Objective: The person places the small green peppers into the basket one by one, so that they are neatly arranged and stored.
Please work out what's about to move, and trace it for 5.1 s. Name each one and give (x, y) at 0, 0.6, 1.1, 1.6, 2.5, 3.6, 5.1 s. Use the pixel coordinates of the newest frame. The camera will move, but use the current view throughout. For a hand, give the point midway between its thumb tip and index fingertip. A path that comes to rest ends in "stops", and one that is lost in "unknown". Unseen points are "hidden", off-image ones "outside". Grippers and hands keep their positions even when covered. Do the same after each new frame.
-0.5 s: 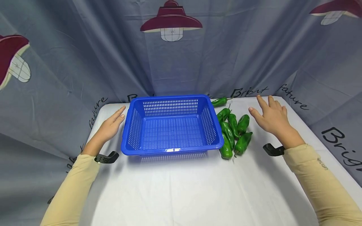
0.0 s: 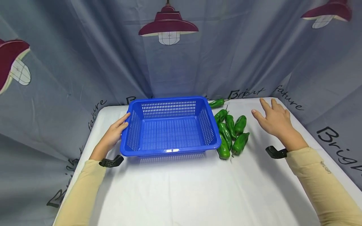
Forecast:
small green pepper: (240, 144) (240, 144) (240, 144) (240, 144) (240, 144) (240, 144) (239, 118)
right hand: (262, 103) (267, 102) (265, 112) (266, 121) (258, 129) (245, 136) (246, 107)

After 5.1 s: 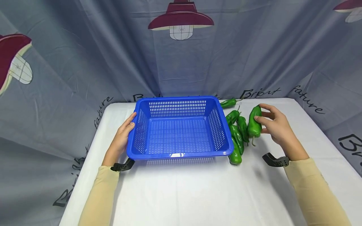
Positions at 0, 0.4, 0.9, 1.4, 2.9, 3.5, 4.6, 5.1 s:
small green pepper: (255, 122) (234, 115) (206, 111) (182, 111) (159, 124) (154, 129) stops
right hand: (262, 110) (239, 102) (209, 99) (183, 101) (158, 116) (157, 122) (194, 101) (245, 96)

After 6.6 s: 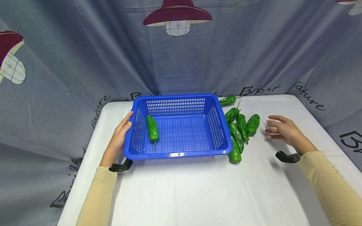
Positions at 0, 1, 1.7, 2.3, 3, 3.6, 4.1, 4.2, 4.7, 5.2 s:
small green pepper: (253, 124) (252, 125) (252, 124) (253, 120) (245, 106) (213, 99) (187, 108) (184, 109) (176, 112) (168, 117)
right hand: (270, 119) (258, 115) (256, 116) (258, 111) (249, 95) (215, 89) (189, 99) (186, 100) (176, 105) (168, 110)

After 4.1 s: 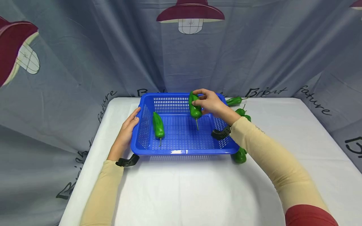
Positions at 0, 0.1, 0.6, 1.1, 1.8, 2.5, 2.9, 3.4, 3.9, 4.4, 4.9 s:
small green pepper: (195, 106) (192, 107) (183, 110) (175, 115) (169, 124) stops
right hand: (196, 97) (193, 98) (183, 103) (176, 107) (168, 116) (168, 118) (168, 118) (180, 107) (209, 95) (249, 92) (264, 106)

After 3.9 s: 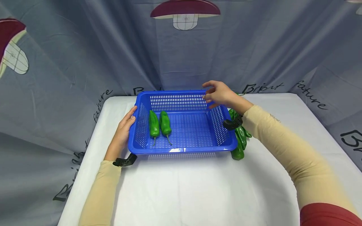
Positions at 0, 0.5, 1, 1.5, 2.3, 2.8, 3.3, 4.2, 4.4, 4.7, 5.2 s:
slender green pepper: (244, 121) (244, 121) (244, 121) (244, 121) (245, 124) (245, 124) (246, 124) (250, 117) (251, 113) (246, 108) (227, 106)
right hand: (206, 92) (245, 88) (261, 102) (258, 111) (248, 113) (246, 114) (248, 114) (253, 105) (253, 100) (248, 95) (231, 93)

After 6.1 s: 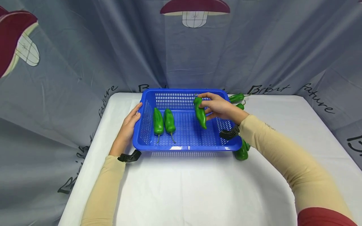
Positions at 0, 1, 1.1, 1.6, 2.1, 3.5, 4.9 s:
slender green pepper: (200, 113) (184, 123) (183, 124) (178, 127) stops
right hand: (203, 101) (186, 112) (185, 113) (180, 117) (179, 116) (179, 115) (217, 94)

